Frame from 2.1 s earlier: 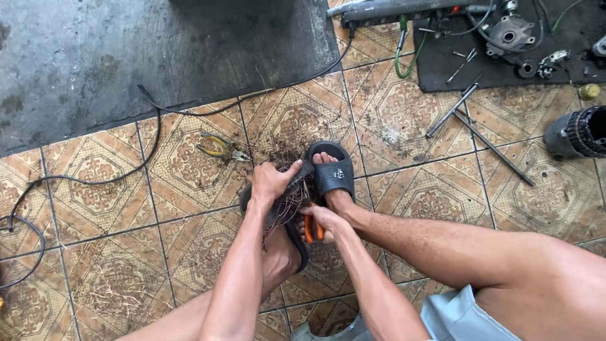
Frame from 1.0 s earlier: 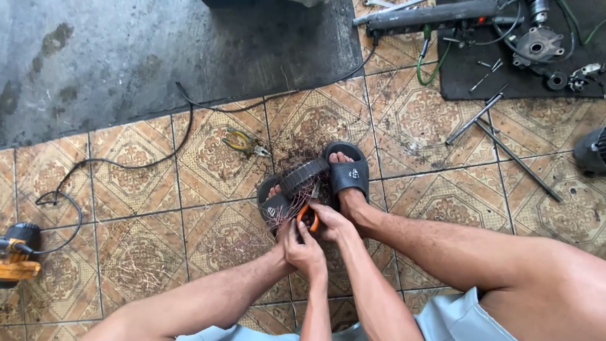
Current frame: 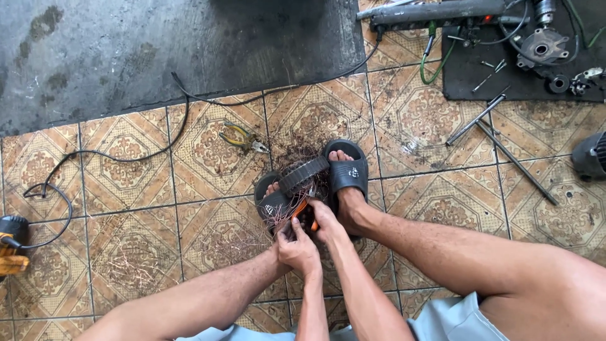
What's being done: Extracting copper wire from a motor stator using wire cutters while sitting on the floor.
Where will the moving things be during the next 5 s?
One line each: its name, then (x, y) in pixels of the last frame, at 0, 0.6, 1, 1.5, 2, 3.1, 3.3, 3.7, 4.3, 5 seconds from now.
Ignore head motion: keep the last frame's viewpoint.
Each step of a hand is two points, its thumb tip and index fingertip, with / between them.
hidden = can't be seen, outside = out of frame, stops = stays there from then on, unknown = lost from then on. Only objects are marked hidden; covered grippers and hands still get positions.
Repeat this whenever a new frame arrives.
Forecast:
round motor stator with copper windings: (305, 178) (305, 178) (305, 178) (305, 178) (307, 179) (309, 188) (309, 189) (310, 188) (310, 186) (311, 191)
orange-handled pliers: (307, 205) (314, 210) (309, 205) (305, 211) (323, 214) (321, 225) (323, 224) (322, 226) (324, 223) (327, 223)
left hand: (315, 217)/(295, 222) (314, 218)/(298, 225) (314, 215)/(302, 223) (313, 217)/(304, 227) (314, 169)/(297, 164) (324, 168)/(307, 172) (321, 170)/(305, 175) (319, 169)/(306, 172) (319, 170)/(305, 174) (323, 175)/(305, 171)
right hand: (326, 196)/(332, 191) (310, 210)/(317, 196) (330, 196)/(337, 168) (330, 192)/(330, 158) (313, 202)/(313, 210) (315, 210)/(311, 223) (319, 211)/(314, 223) (318, 213)/(312, 225) (318, 211)/(318, 222) (333, 193)/(337, 188)

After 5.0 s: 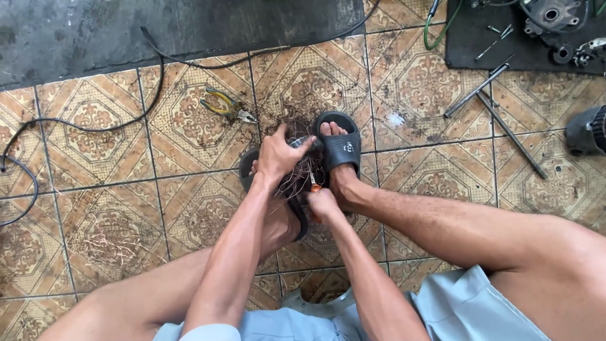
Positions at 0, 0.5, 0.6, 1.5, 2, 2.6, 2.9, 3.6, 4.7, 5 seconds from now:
round motor stator with copper windings: (300, 155) (299, 146) (298, 150) (280, 166) (280, 166) (290, 152) (294, 131) (285, 138) (298, 147) (298, 147)
orange-handled pliers: (314, 188) (309, 195) (307, 196) (358, 168) (369, 163) (360, 169) (354, 200) (335, 195) (344, 188) (345, 187)
left hand: (313, 138)/(293, 133) (309, 132)/(291, 133) (308, 133)/(290, 136) (357, 218)/(345, 217) (295, 230)/(294, 221) (296, 160)/(266, 139) (296, 144)/(272, 116) (278, 134)/(265, 114) (293, 176)/(283, 170) (291, 193)/(288, 173)
right hand: (322, 157)/(325, 151) (301, 188)/(302, 191) (298, 190)/(302, 191) (363, 195)/(374, 186) (376, 177)/(385, 164) (353, 182)/(356, 181) (343, 199)/(347, 207) (329, 208)/(333, 207) (337, 197)/(342, 207) (338, 194)/(344, 204)

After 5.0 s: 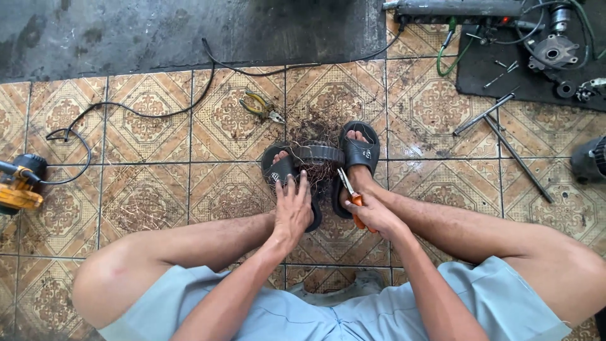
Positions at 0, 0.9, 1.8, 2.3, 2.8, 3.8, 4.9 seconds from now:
round motor stator with copper windings: (318, 160) (318, 147) (310, 143) (313, 144) (294, 158) (305, 156) (328, 161)
orange-handled pliers: (355, 198) (357, 189) (365, 199) (374, 188) (386, 206) (355, 199) (350, 214)
left hand: (305, 201)/(305, 183) (313, 162)/(299, 134) (287, 131)/(283, 124) (326, 121)/(325, 127) (306, 135)/(309, 133) (284, 163)/(279, 152) (301, 176)/(295, 171)
right hand: (347, 204)/(353, 214) (346, 195)/(351, 197) (357, 205)/(360, 208) (366, 190)/(367, 192) (379, 210)/(378, 208) (348, 212)/(353, 208) (347, 206)/(348, 197)

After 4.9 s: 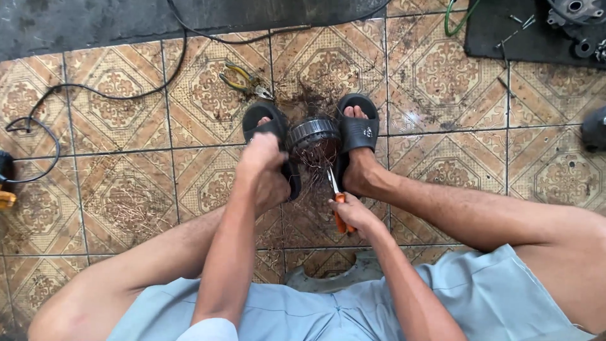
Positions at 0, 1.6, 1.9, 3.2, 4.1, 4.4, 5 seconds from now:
round motor stator with copper windings: (314, 141) (330, 156) (330, 157) (317, 157) (329, 157) (334, 156) (356, 142)
orange-handled pliers: (339, 199) (341, 211) (341, 211) (365, 162) (362, 152) (362, 150) (395, 140)
loose copper wire strands: hidden hidden hidden hidden (291, 182) (305, 175) (305, 168)
left hand: (286, 158)/(280, 152) (335, 139)/(330, 144) (334, 137)/(329, 142) (301, 126)/(300, 129) (290, 190)/(287, 182) (302, 198)/(300, 177) (300, 217)/(297, 188)
right hand: (336, 191)/(338, 181) (332, 212)/(337, 215) (333, 209)/(338, 206) (349, 177)/(362, 154) (351, 176)/(357, 144) (344, 173)/(356, 142) (370, 160)/(390, 133)

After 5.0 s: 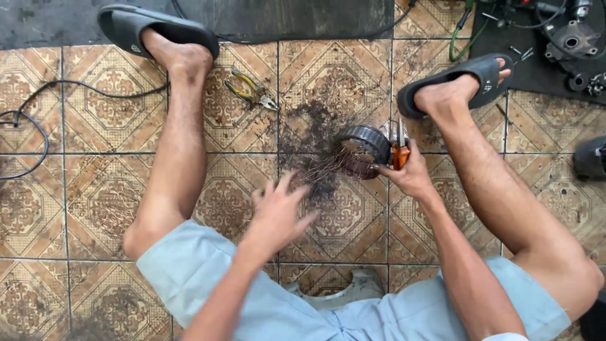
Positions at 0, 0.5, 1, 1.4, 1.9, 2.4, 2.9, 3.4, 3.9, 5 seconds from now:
round motor stator with copper windings: (362, 152) (362, 148) (362, 150) (357, 146) (368, 144) (355, 150) (355, 154) (344, 152) (301, 166) (321, 170)
orange-handled pliers: (401, 152) (399, 151) (399, 151) (393, 148) (407, 143) (386, 150) (388, 152) (369, 157) (327, 169) (355, 167)
left hand: (308, 221)/(305, 193) (337, 192)/(337, 189) (214, 213)/(219, 207) (339, 180)/(334, 157) (277, 223)/(282, 223) (342, 214)/(336, 194) (301, 203)/(309, 197) (259, 177)/(259, 168) (262, 191)/(260, 193) (287, 201)/(288, 204)
right hand: (376, 169)/(396, 144) (375, 166)/(394, 146) (377, 170)/(400, 140) (370, 168)/(392, 146) (384, 164)/(404, 137) (369, 173)/(387, 144) (372, 176)/(386, 145) (353, 177)/(369, 146) (317, 190)/(331, 153) (339, 190)/(350, 159)

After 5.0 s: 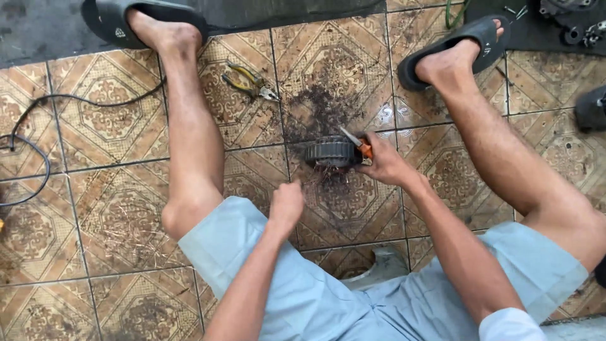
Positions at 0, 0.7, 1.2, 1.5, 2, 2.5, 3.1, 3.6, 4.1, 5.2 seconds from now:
round motor stator with copper windings: (330, 154) (333, 151) (334, 148) (336, 147) (335, 150) (345, 148) (340, 142) (338, 151) (341, 147) (338, 151)
orange-handled pliers: (364, 148) (362, 144) (367, 138) (367, 143) (367, 143) (374, 144) (385, 195) (328, 185) (322, 179) (341, 190)
left hand: (299, 190)/(300, 192) (329, 197)/(315, 170) (298, 236)/(297, 242) (340, 201)/(328, 178) (310, 229)/(311, 227) (319, 194)/(313, 193) (340, 125)/(333, 120) (341, 126)/(331, 133) (359, 139)/(331, 139) (345, 134)/(323, 138)
right hand: (351, 171)/(358, 140) (348, 167)/(358, 139) (351, 162)/(361, 135) (351, 164)/(361, 136) (351, 162)/(361, 134) (362, 163)/(367, 131) (377, 188)/(374, 185) (330, 177)/(324, 182) (318, 183)/(314, 178) (333, 195)/(333, 192)

